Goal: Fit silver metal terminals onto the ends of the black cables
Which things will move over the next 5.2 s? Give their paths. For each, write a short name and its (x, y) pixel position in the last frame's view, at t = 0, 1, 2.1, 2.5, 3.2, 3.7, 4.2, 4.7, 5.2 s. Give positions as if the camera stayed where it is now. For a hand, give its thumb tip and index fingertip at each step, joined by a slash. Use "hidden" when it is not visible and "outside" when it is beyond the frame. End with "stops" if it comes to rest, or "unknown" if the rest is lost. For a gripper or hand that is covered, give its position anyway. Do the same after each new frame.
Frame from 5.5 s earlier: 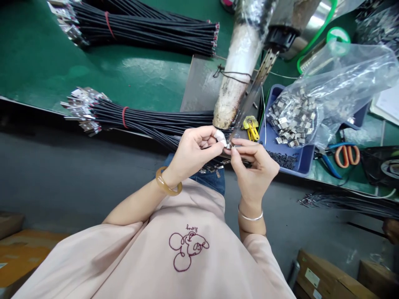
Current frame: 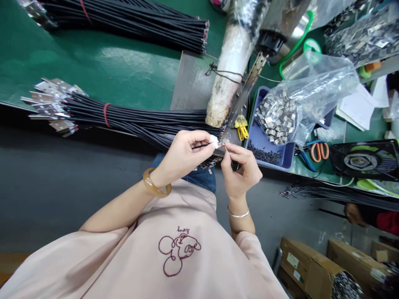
left hand: (218, 146)/(217, 151) (218, 148)/(216, 152) (216, 146)/(217, 152) (217, 142)/(214, 152) (217, 142)/(216, 150) (218, 142)/(217, 148) (215, 146)/(212, 154) stops
right hand: (225, 154)/(225, 157) (222, 155)/(222, 157) (225, 151)/(224, 154) (224, 149)/(223, 151) (224, 149)/(224, 152) (225, 148)/(223, 151) (226, 150)/(226, 153) (242, 153)/(241, 151) (227, 153)/(229, 155)

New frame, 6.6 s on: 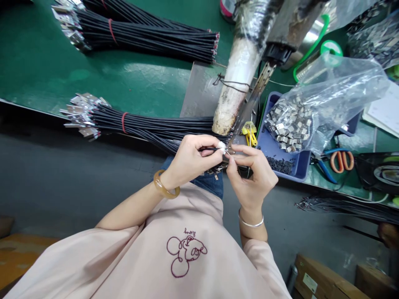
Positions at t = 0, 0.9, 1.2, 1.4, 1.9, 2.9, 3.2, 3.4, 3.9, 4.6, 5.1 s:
black cable: (208, 149) (207, 151) (207, 151) (207, 151) (205, 152) (206, 151) (206, 154) (206, 153) (205, 152) (204, 156) (203, 156)
silver metal terminal: (231, 150) (231, 148) (231, 149) (229, 149) (229, 149) (230, 148) (227, 151) (229, 149) (226, 152) (224, 158) (225, 157)
left hand: (222, 153)/(225, 156) (223, 151)/(222, 153) (224, 150)/(222, 151) (223, 150)/(222, 153) (224, 151)/(220, 154) (224, 150)/(221, 153) (223, 154)/(218, 161) (223, 152)/(219, 159) (225, 155)/(218, 162) (224, 161)/(216, 165) (224, 158)/(217, 165)

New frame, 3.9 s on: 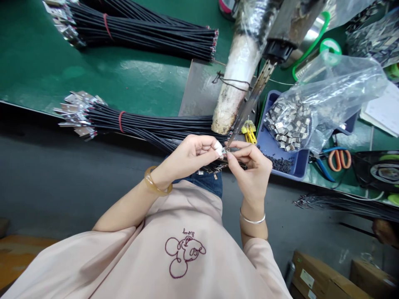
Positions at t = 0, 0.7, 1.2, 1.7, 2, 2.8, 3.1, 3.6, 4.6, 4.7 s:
right hand: (228, 154)/(230, 159) (226, 163)/(226, 167) (232, 157)/(233, 160) (230, 154)/(229, 155) (229, 154)/(229, 155) (230, 154)/(228, 156) (229, 155)/(227, 158) (229, 155)/(228, 156) (230, 157)/(229, 158) (231, 159)/(233, 162)

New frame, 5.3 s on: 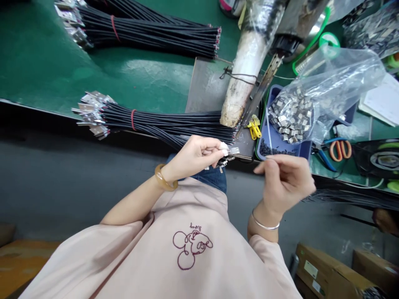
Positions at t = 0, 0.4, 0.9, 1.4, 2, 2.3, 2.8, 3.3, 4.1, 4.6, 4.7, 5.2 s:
black cable: (211, 151) (213, 153) (210, 157) (213, 158) (216, 152) (215, 150) (215, 151) (216, 153) (213, 153) (218, 146) stops
silver metal terminal: (234, 151) (235, 148) (231, 155) (235, 159) (240, 146) (237, 142) (236, 142) (236, 147) (235, 148) (239, 143) stops
left hand: (225, 153)/(222, 161) (227, 152)/(231, 154) (226, 160)/(226, 164) (234, 164)/(230, 169) (230, 150)/(228, 155) (228, 150)/(226, 152) (228, 150)/(224, 153) (229, 155)/(226, 159) (228, 150)/(230, 151) (230, 145)/(228, 151) stops
right hand: (265, 160)/(266, 161) (240, 160)/(239, 157) (234, 158)/(233, 161) (267, 145)/(267, 145) (276, 145)/(274, 147) (240, 150)/(241, 150) (237, 150)/(237, 149) (237, 155)/(234, 153) (238, 151)/(240, 153) (241, 148)/(241, 151) (241, 147)/(241, 151) (238, 150)/(239, 154)

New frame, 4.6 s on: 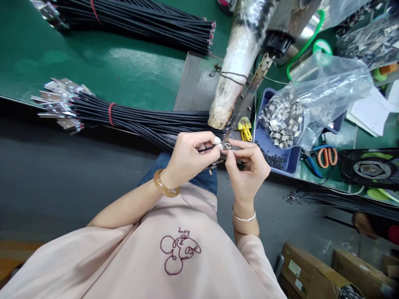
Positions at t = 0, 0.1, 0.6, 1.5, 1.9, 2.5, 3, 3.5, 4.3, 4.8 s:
black cable: hidden hidden hidden (198, 139) (193, 142) (205, 152) (204, 152) (202, 152) (201, 148) (203, 145)
silver metal terminal: hidden hidden hidden hidden (275, 145) (232, 150) (223, 149) (228, 150) (225, 145) (227, 141)
left hand: (218, 148)/(216, 154) (218, 147)/(216, 153) (217, 148)/(216, 154) (204, 141)/(204, 144) (204, 137)/(205, 143) (215, 152)/(217, 155) (217, 154)/(215, 158) (218, 151)/(218, 156) (219, 148)/(219, 153) (219, 145)/(217, 152)
right hand: (229, 152)/(229, 155) (229, 151)/(229, 155) (226, 154)/(226, 158) (280, 143)/(281, 149) (274, 148)/(277, 154) (232, 155)/(231, 155) (223, 153)/(221, 154) (235, 162)/(233, 159) (229, 155)/(230, 154) (225, 154)/(223, 155)

